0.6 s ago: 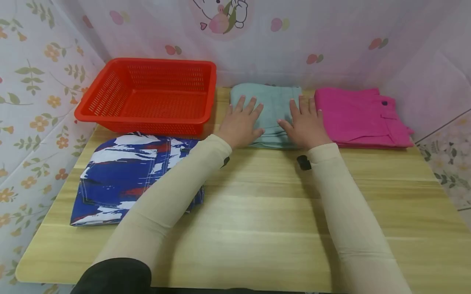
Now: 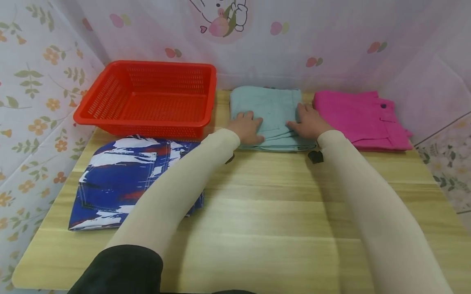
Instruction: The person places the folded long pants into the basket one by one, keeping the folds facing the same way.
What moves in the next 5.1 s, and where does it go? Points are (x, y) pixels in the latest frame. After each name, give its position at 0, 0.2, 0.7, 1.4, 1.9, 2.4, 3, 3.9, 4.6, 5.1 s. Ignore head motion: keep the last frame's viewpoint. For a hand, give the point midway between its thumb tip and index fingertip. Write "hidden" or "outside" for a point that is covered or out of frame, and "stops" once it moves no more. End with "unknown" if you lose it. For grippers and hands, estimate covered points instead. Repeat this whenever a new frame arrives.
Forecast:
folded mint green pants: (269, 118) (269, 118) (270, 119) (270, 119) (270, 119) (271, 119) (270, 119) (273, 119) (277, 109) (271, 101)
left hand: (266, 128) (266, 129) (266, 129) (266, 129) (256, 121) (240, 121) (237, 121) (242, 110) (246, 100) (234, 94)
right hand: (296, 112) (298, 115) (304, 123) (305, 123) (306, 121) (306, 121) (304, 123) (303, 119) (312, 109) (310, 100)

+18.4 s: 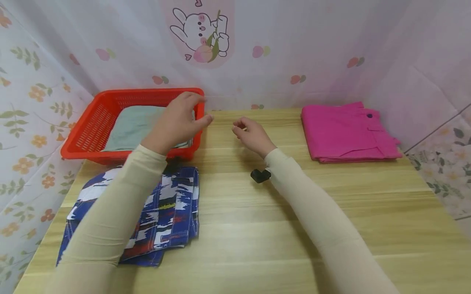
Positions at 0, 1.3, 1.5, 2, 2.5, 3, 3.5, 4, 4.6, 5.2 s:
folded pink pants: (347, 132) (347, 132) (347, 132) (345, 134) (342, 136) (337, 139) (331, 143) (328, 145) stops
left hand: (212, 111) (283, 158) (288, 159) (296, 157) (300, 149) (304, 144) (305, 149) (303, 149) (301, 151) (300, 151)
right hand: (235, 126) (363, 123) (372, 125) (371, 135) unknown

